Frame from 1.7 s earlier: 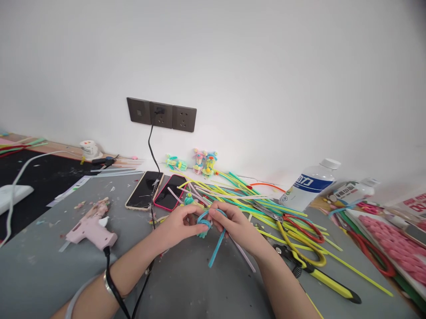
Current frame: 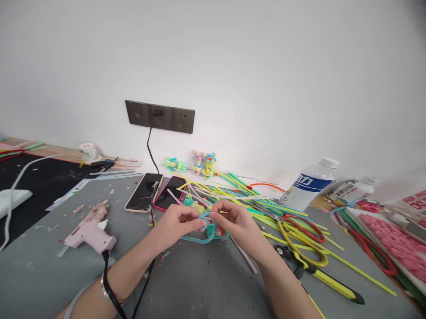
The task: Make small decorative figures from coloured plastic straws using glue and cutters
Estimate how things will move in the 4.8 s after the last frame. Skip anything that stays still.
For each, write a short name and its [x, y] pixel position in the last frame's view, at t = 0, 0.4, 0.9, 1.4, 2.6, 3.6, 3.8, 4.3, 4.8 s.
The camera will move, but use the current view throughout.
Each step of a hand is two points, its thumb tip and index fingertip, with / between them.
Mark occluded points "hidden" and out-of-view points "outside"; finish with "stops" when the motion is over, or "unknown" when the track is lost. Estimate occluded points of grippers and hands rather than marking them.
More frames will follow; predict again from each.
blue straw coiled into a spiral: [207, 220] [206, 217] [201, 216] [202, 216] [203, 221] [204, 235] [204, 234] [201, 223] [200, 218]
left hand: [207, 222]/[202, 230] [204, 218]/[201, 227] [202, 210]/[202, 218] [204, 209]/[204, 219] [206, 215]/[190, 221] [207, 232]/[200, 237] [208, 229]/[199, 235] [204, 217]/[198, 222] [201, 210]/[198, 217]
right hand: [207, 212]/[213, 220] [207, 213]/[214, 221] [196, 219]/[204, 225] [199, 220]/[206, 225] [201, 221]/[206, 225] [215, 203]/[226, 214] [217, 207]/[229, 216] [205, 214]/[207, 218] [200, 220]/[206, 227]

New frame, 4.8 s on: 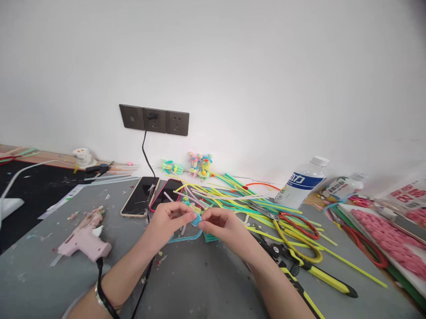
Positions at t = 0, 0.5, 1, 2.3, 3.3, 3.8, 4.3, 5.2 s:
blue straw coiled into a spiral: [196, 221] [200, 226] [198, 232] [198, 215] [196, 220] [197, 219] [200, 239] [199, 214]
left hand: [197, 213]/[195, 219] [201, 218]/[200, 226] [201, 227]/[198, 232] [203, 218]/[198, 221] [200, 212]/[195, 221] [200, 209]/[198, 220] [206, 236]/[199, 243] [191, 203]/[195, 218]
right hand: [196, 223]/[203, 229] [201, 228]/[206, 231] [200, 229]/[204, 236] [197, 217]/[206, 225] [197, 220]/[201, 227] [198, 218]/[205, 225] [197, 243]/[208, 245] [202, 215]/[209, 222]

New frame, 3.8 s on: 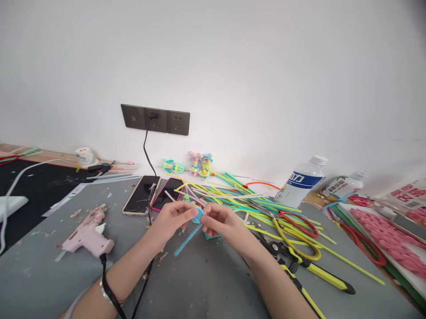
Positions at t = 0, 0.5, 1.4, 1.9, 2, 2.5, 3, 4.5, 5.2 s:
blue straw coiled into a spiral: [198, 217] [200, 237] [199, 212] [221, 198] [220, 198] [211, 209] [202, 214] [197, 215] [196, 213]
teal bundle of short straws: [211, 235] [211, 235] [211, 235] [214, 245] [212, 245] [198, 213] [193, 211] [194, 206] [191, 209]
left hand: [200, 207]/[198, 218] [206, 234]/[199, 240] [192, 201]/[195, 215] [211, 250]/[208, 244] [208, 247]/[205, 244] [202, 219]/[201, 209] [199, 217]/[202, 209] [202, 214]/[197, 191] [199, 205]/[201, 205]
right hand: [198, 216]/[205, 223] [198, 240]/[208, 242] [203, 213]/[209, 220] [224, 198]/[230, 210] [223, 199]/[229, 209] [215, 212]/[217, 219] [205, 216]/[210, 224] [196, 217]/[206, 225] [196, 216]/[204, 223]

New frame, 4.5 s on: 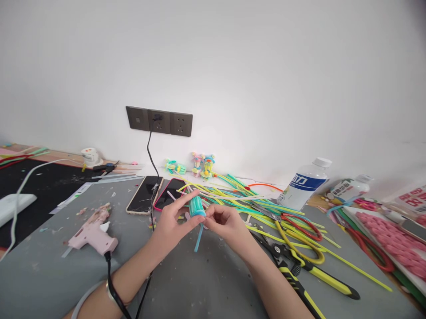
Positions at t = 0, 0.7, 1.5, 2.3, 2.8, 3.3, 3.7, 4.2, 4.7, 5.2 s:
blue straw coiled into a spiral: [199, 215] [198, 213] [205, 210] [204, 218] [199, 216] [208, 216] hidden hidden hidden hidden
teal bundle of short straws: [196, 206] [193, 209] [198, 207] [203, 237] [203, 237] [202, 239] [201, 242] [205, 237] [199, 234] [205, 236]
pink hot glue gun: [94, 233] [94, 233] [94, 233] [94, 233] [94, 233] [94, 233] [94, 233] [84, 229] [226, 202] [273, 256]
left hand: [203, 214]/[199, 191] [201, 205]/[203, 206] [204, 216]/[206, 198] [204, 214]/[205, 216] [201, 213]/[197, 219] [206, 233]/[205, 224] [206, 243]/[210, 231] [208, 244]/[212, 232] [207, 246]/[214, 238] [206, 244]/[215, 233]
right hand: [198, 217]/[208, 225] [198, 216]/[205, 223] [205, 213]/[214, 220] [202, 221]/[214, 226] [205, 214]/[208, 216] [209, 206]/[210, 208] [112, 244]/[119, 221] [94, 237]/[101, 216] [220, 229]/[205, 230] [271, 273]/[255, 275]

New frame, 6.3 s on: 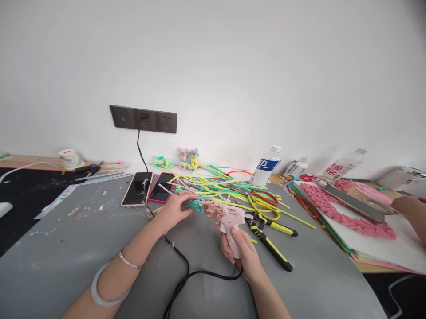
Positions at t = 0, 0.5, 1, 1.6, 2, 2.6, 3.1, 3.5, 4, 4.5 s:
right hand: [232, 226]/[219, 232] [232, 225]/[219, 232] [232, 226]/[218, 232] [232, 226]/[220, 234] [229, 229]/[218, 237] [228, 231]/[218, 238] [230, 230]/[220, 238] [231, 229]/[221, 237] [229, 231]/[221, 240] [229, 233]/[219, 243]

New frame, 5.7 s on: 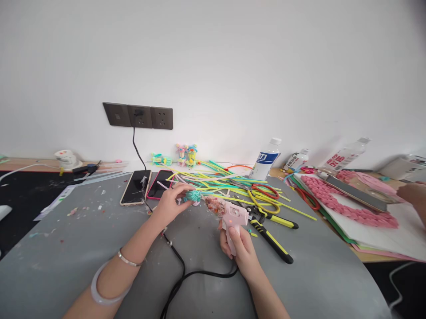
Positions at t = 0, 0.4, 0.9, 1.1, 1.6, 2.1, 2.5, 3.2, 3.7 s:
right hand: [230, 226]/[218, 230] [228, 227]/[217, 233] [226, 229]/[217, 237] [227, 229]/[217, 235] [228, 228]/[219, 238] [231, 227]/[219, 234] [235, 229]/[230, 255] [232, 230]/[227, 251] [229, 229]/[217, 235]

